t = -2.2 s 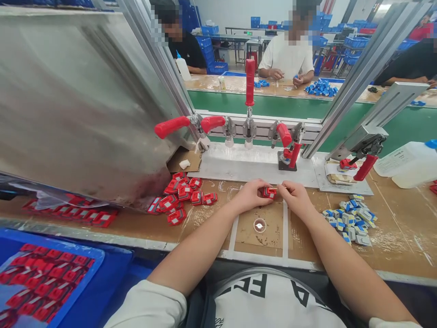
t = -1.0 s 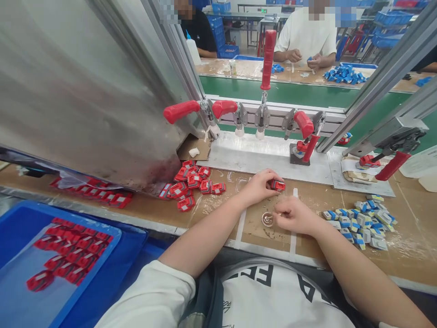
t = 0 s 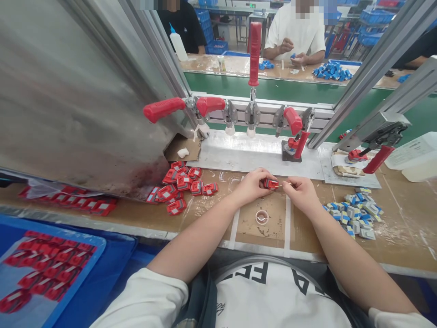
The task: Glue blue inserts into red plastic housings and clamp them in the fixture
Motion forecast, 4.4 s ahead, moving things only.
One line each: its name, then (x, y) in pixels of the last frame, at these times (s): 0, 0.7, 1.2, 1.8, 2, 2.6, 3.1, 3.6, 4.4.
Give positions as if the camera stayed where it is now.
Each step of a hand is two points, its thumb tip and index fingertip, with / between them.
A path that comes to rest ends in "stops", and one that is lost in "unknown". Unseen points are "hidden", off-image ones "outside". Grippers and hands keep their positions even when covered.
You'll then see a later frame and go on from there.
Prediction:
red plastic housing: (270, 183) (269, 176) (274, 175) (272, 194) (273, 194) (282, 175) (279, 156) (294, 142) (292, 141)
blue, yellow and grey insert: hidden hidden hidden (282, 192) (283, 193) (289, 182) hidden hidden hidden
thin wooden glue stick: (280, 186) (263, 216) stops
red toggle clamp handle: (300, 145) (300, 145) (300, 145) (300, 145) (300, 145) (300, 145) (301, 146) (330, 128) (311, 137)
left hand: (273, 191)/(276, 183) (275, 185)/(272, 167) (278, 182)/(278, 166) (273, 186)/(283, 182) (273, 187)/(284, 182) (284, 190)/(283, 170) (286, 162)/(279, 154) (299, 146)/(295, 138) (294, 146)/(292, 136)
right hand: (283, 185)/(295, 192) (292, 194)/(305, 203) (340, 191)/(340, 190) (290, 198)/(282, 194) (292, 197)/(281, 193) (284, 176)/(290, 170) (308, 144)/(311, 154) (361, 138)/(354, 133) (296, 163)/(303, 168)

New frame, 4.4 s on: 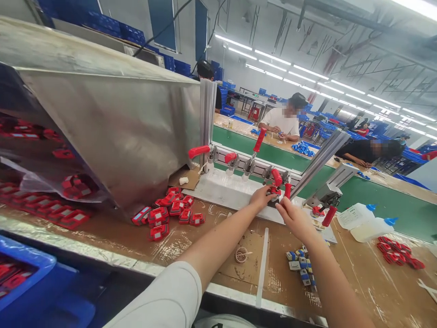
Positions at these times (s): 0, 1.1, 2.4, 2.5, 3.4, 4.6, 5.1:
red housing with blue and yellow insert: hidden hidden hidden hidden (268, 225) (257, 219) (224, 226)
red toggle clamp handle: (287, 190) (286, 191) (279, 197) stops
right hand: (277, 207)/(282, 212) (276, 204)/(283, 213) (253, 234)/(248, 234) (253, 234)/(248, 234) (266, 233)/(256, 225) (268, 235)/(256, 230) (265, 237)/(253, 233)

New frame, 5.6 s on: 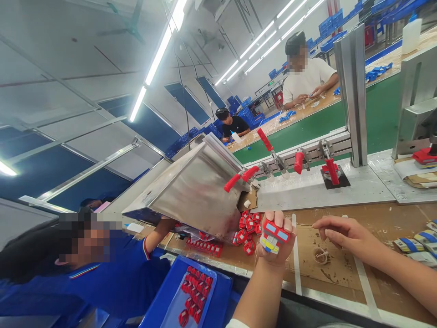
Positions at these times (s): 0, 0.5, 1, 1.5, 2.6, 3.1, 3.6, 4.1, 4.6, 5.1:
red plastic housing: (327, 169) (327, 169) (327, 169) (327, 169) (327, 169) (327, 169) (327, 169) (327, 169) (327, 169) (321, 175)
red housing with blue and yellow insert: (274, 237) (286, 224) (285, 222) (286, 229) (285, 219) (283, 214) (295, 201) hidden hidden hidden
red toggle clamp handle: (333, 171) (333, 171) (333, 171) (333, 171) (333, 171) (333, 171) (333, 171) (333, 171) (333, 171) (330, 160)
left hand: (258, 250)/(272, 221) (273, 205)/(299, 220) (274, 202)/(299, 219) (281, 214)/(296, 220) (279, 206)/(283, 206) (279, 203)/(284, 204) (292, 195)/(297, 192) (309, 175)/(305, 167) (324, 174)/(321, 165) (328, 169)/(328, 160)
right hand: (322, 231)/(313, 229) (322, 232)/(314, 230) (323, 233)/(314, 231) (323, 232)/(315, 231) (320, 234)/(313, 233) (319, 235)/(313, 234) (317, 233)/(312, 233) (316, 231)/(310, 231) (344, 183)/(342, 180) (330, 171)/(334, 168)

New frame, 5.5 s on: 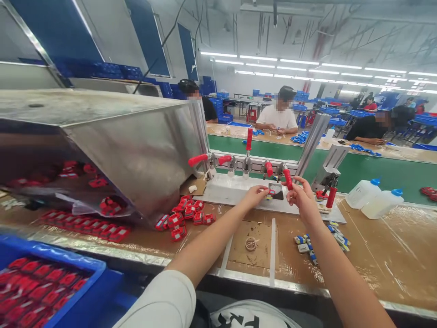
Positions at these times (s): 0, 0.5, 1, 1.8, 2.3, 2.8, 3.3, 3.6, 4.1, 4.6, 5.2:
red plastic housing: (267, 191) (262, 221) (262, 236) (263, 231) (265, 232) (270, 239) (273, 241) (277, 243) (256, 197) hidden hidden
blue, yellow and grey insert: (272, 192) (262, 232) (262, 251) (259, 243) (262, 245) (267, 254) (272, 256) (275, 259) (259, 202) hidden hidden
red toggle clamp handle: (288, 179) (280, 186) stops
left hand: (270, 190)/(270, 191) (259, 225)/(260, 212) (254, 262)/(261, 226) (271, 261)/(264, 225) (278, 255)/(265, 227) (274, 271)/(270, 230) (279, 274)/(277, 233) (284, 274)/(282, 237) (262, 205)/(258, 196) (268, 183)/(262, 178) (274, 199)/(272, 180)
right hand: (292, 185)/(293, 181) (259, 240)/(259, 215) (259, 271)/(259, 229) (262, 249)/(264, 226) (262, 249)/(260, 228) (267, 257)/(263, 231) (274, 265)/(269, 226) (280, 267)/(275, 231) (293, 227)/(288, 221) (282, 205)/(282, 198) (273, 209)/(279, 198)

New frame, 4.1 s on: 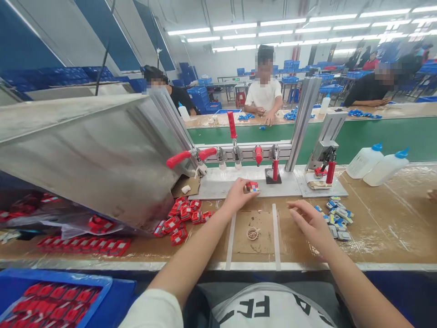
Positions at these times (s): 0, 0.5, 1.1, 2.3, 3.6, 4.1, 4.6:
red toggle clamp handle: (275, 170) (275, 170) (275, 170) (279, 163) (280, 159) (280, 160) (280, 167)
left hand: (258, 193)/(254, 185) (262, 169)/(257, 164) (271, 184)/(267, 165) (271, 185)/(266, 165) (271, 184)/(267, 165) (271, 185)/(267, 166) (264, 196)/(262, 180)
right hand: (291, 211)/(286, 206) (280, 189)/(280, 181) (272, 194)/(277, 182) (280, 175)/(275, 162) (279, 172)/(276, 160) (279, 171)/(276, 161) (278, 180)/(275, 169)

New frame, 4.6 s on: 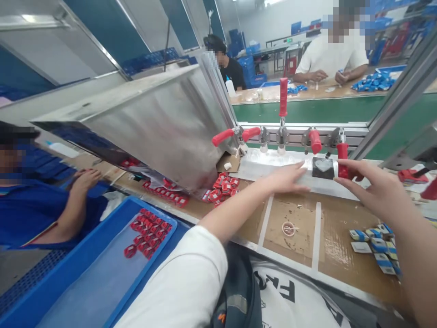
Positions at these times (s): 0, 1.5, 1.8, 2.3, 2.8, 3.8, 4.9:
thin wooden glue stick: (292, 229) (291, 225) (294, 228) (306, 194) (306, 195) (292, 227) (304, 197)
red toggle clamp handle: (343, 160) (330, 161) stops
red plastic housing: hidden (275, 195) (300, 197) stops
left hand: (309, 191)/(309, 170) (283, 202)/(282, 193) (308, 207)/(309, 200) (306, 210)/(302, 206) (307, 209)/(304, 205) (303, 204)/(308, 199) (302, 206)/(307, 199)
right hand: (339, 179)/(336, 163) (289, 223)/(304, 231) (295, 219)/(312, 229) (311, 190)/(319, 204) (311, 191)/(320, 205) (290, 221)/(306, 231) (307, 190)/(317, 205)

